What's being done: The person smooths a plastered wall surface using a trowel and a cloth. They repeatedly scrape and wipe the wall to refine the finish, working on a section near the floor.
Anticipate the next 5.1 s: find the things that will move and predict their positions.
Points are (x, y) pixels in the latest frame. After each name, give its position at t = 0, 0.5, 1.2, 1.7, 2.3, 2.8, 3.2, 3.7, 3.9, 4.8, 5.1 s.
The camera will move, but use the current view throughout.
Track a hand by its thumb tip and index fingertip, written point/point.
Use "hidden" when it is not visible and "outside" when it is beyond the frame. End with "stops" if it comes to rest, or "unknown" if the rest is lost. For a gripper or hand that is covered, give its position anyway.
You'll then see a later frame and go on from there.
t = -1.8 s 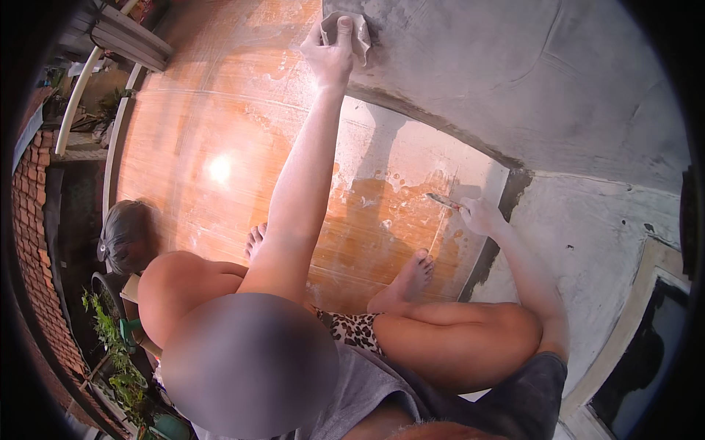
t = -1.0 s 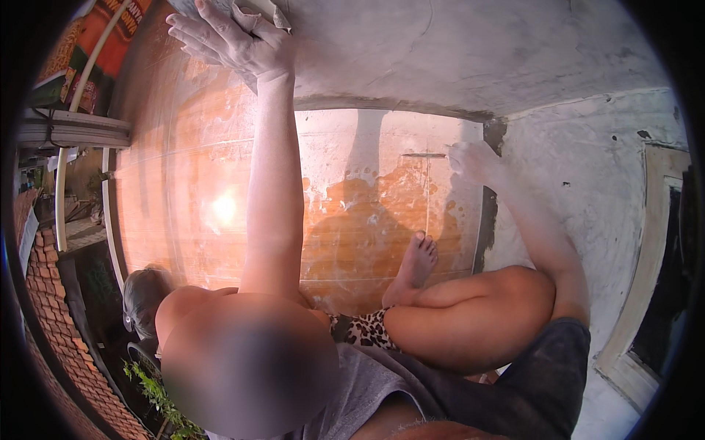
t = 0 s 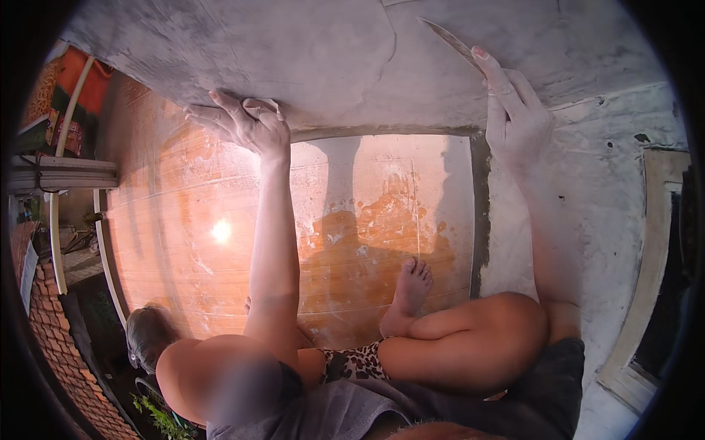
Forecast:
small metal scraper trowel: (465, 51) (446, 32) (449, 34) (451, 49) (452, 56) (455, 72) (452, 64) (446, 58) (448, 50) (463, 44) (448, 61)
folded dusty gray cloth: (268, 108) (302, 89) (448, 98) (447, 97) (449, 102) (451, 111) (447, 106) (452, 90) (456, 80) (467, 76) (452, 90)
left hand: (246, 96)/(207, 88) (289, 59)/(301, 16) (453, 69)/(451, 31) (458, 71)/(446, 42) (456, 77)/(451, 51) (450, 97)/(448, 67) (444, 86)/(446, 59) (443, 79)/(446, 52) (455, 61)/(449, 52) (464, 72)/(458, 48) (452, 75)/(447, 53)
right hand: (493, 90)/(468, 53) (517, 88)/(469, 39) (512, 96)/(470, 49) (506, 101)/(461, 58) (499, 102)/(461, 63) (494, 114)/(457, 77) (487, 102)/(453, 71) (485, 95)/(453, 61) (498, 85)/(458, 52) (514, 85)/(473, 52) (502, 95)/(460, 62)

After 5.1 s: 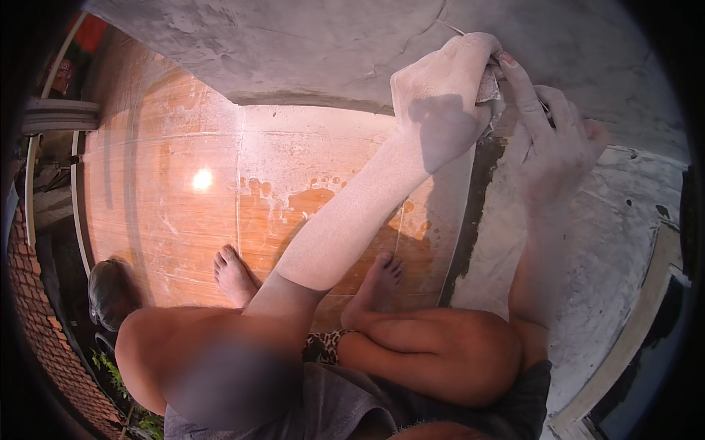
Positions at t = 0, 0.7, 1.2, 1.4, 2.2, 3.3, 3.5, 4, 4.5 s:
small metal scraper trowel: (493, 56) (509, 44) (496, 44) (496, 49) (515, 43) (476, 68) (474, 72) (461, 75) (448, 78)
folded dusty gray cloth: (490, 90) (503, 78) (493, 78) (488, 80) (505, 75) (464, 102) (459, 100) (447, 103) (435, 103)
left hand: (493, 73)/(497, 47) (492, 71)/(503, 48) (491, 60)/(496, 46) (485, 60)/(492, 46) (495, 63)/(504, 41) (471, 78)/(474, 62) (463, 85)/(469, 66) (455, 82)/(462, 63) (446, 81)/(452, 66)
right hand: (541, 113)/(508, 61) (542, 105)/(514, 56) (536, 96)/(505, 53) (528, 97)/(500, 55) (539, 99)/(512, 51) (495, 108)/(479, 70) (483, 105)/(472, 70) (471, 103)/(459, 71) (473, 108)/(453, 77)

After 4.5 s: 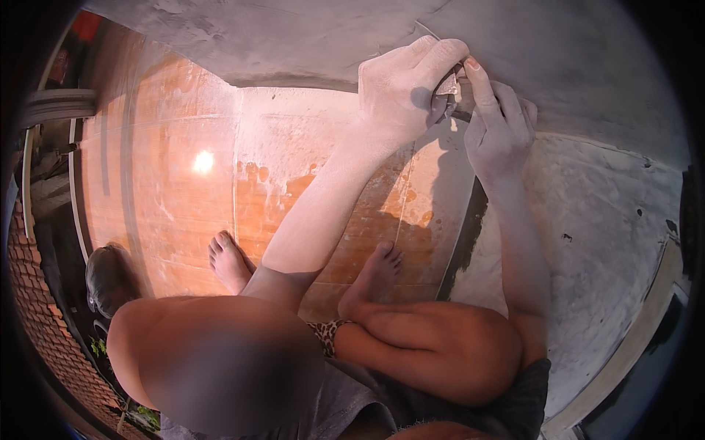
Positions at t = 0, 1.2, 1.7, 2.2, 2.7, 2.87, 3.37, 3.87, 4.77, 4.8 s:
small metal scraper trowel: (460, 64) (427, 71) (417, 75) (408, 77) (409, 76) (405, 76) (404, 75) (403, 79) (386, 83) (384, 83)
folded dusty gray cloth: (445, 90) (423, 95) (416, 96) (407, 98) (407, 98) (402, 95) (402, 95) (398, 97) (380, 101) (378, 101)
left hand: (458, 67)/(465, 51) (423, 82)/(424, 67) (417, 80)/(419, 69) (406, 86)/(409, 72) (406, 85)/(409, 71) (401, 85)/(403, 72) (401, 85)/(403, 71) (397, 85)/(403, 74) (383, 89)/(388, 78) (383, 89)/(387, 78)
right hand: (485, 98)/(465, 63) (471, 104)/(437, 73) (455, 107)/(423, 78) (438, 107)/(415, 81) (437, 105)/(415, 77) (431, 102)/(411, 76) (431, 102)/(410, 78) (423, 102)/(406, 78) (409, 108)/(393, 84) (407, 108)/(391, 84)

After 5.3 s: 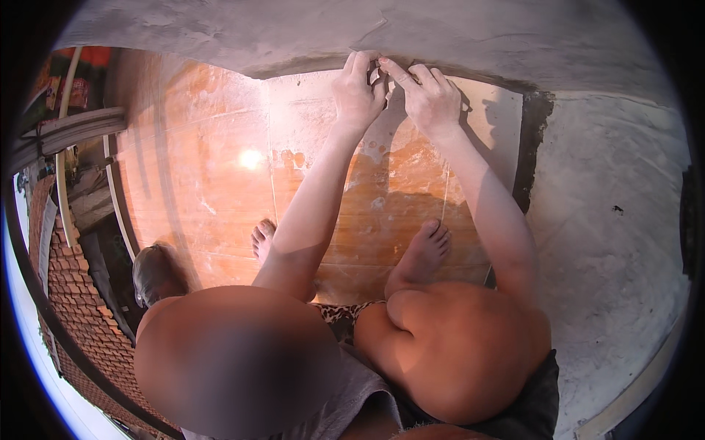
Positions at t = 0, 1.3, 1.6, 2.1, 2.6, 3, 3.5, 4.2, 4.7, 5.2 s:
small metal scraper trowel: (378, 62) (382, 62) (405, 50) (414, 55) (416, 59) (419, 60) (428, 63) (465, 45) (420, 54) (392, 31)
folded dusty gray cloth: (378, 77) (385, 78) (404, 77) (385, 109) (390, 111) (392, 109) (391, 108) (399, 111) (419, 79) (414, 66)
left hand: (381, 67)/(380, 56) (387, 69)/(384, 55) (403, 67)/(396, 48) (382, 77)/(380, 84) (389, 81)/(387, 89) (389, 79)/(387, 85) (388, 77)/(385, 81) (402, 75)/(396, 76) (421, 34)/(412, 34) (414, 28)/(408, 28)
right hand: (415, 80)/(387, 59) (420, 77)/(391, 58) (436, 73)/(409, 53) (461, 78)/(424, 55) (462, 78)/(427, 56) (462, 74)/(425, 53) (473, 81)/(436, 58) (500, 73)/(475, 46) (412, 80)/(423, 57) (392, 59)/(376, 60)

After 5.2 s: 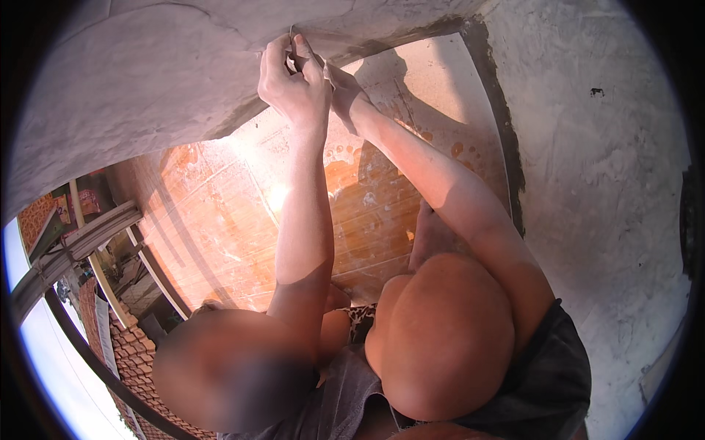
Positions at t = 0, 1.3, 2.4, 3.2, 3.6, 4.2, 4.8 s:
small metal scraper trowel: (293, 48) (314, 45) (332, 43) (364, 36) (374, 35) (386, 32) (386, 31)
folded dusty gray cloth: (319, 68) (339, 63) (355, 58) (370, 54) (380, 52) (391, 48) (392, 46)
left hand: (299, 39)/(295, 41) (318, 35)/(314, 34) (337, 33)/(334, 35) (349, 23)/(345, 35) (360, 22)/(358, 38) (371, 15)/(367, 33) (372, 13)/(369, 31)
right hand: (313, 69)/(305, 76) (324, 70)/(316, 71) (340, 60)/(330, 58) (375, 40)/(372, 43) (381, 42)/(374, 44) (400, 49)/(386, 43) (395, 35)/(387, 46)

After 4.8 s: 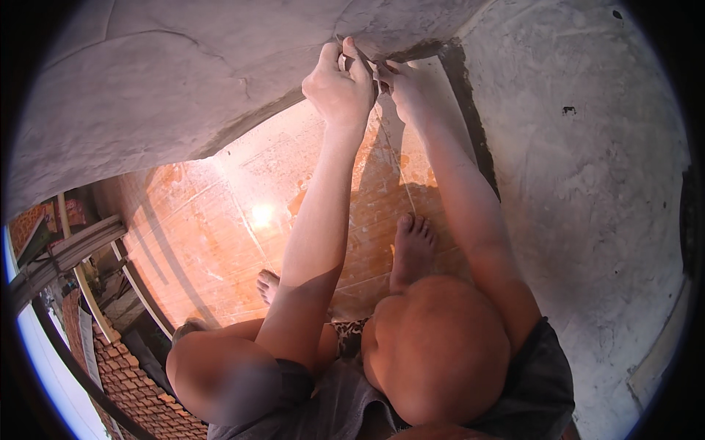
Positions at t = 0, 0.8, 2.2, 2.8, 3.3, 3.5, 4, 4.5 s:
small metal scraper trowel: (365, 57) (383, 51) (385, 44) (379, 42) (382, 46) (382, 45) (390, 38) (465, 2)
folded dusty gray cloth: (369, 73) (380, 79) (381, 73) (382, 72) (387, 75) (385, 74) (389, 70) (320, 116)
left hand: (351, 40)/(348, 58) (349, 37)/(357, 57) (354, 31)/(360, 55) (354, 33)/(362, 55) (359, 29)/(364, 57) (359, 26)/(361, 51) (364, 27)/(367, 47) (292, 76)/(308, 86)
right hand: (374, 60)/(365, 71) (405, 48)/(419, 53) (405, 43)/(424, 44) (412, 64)/(388, 43) (421, 65)/(392, 42) (417, 61)/(392, 39) (424, 53)/(408, 28) (434, 26)/(441, 3)

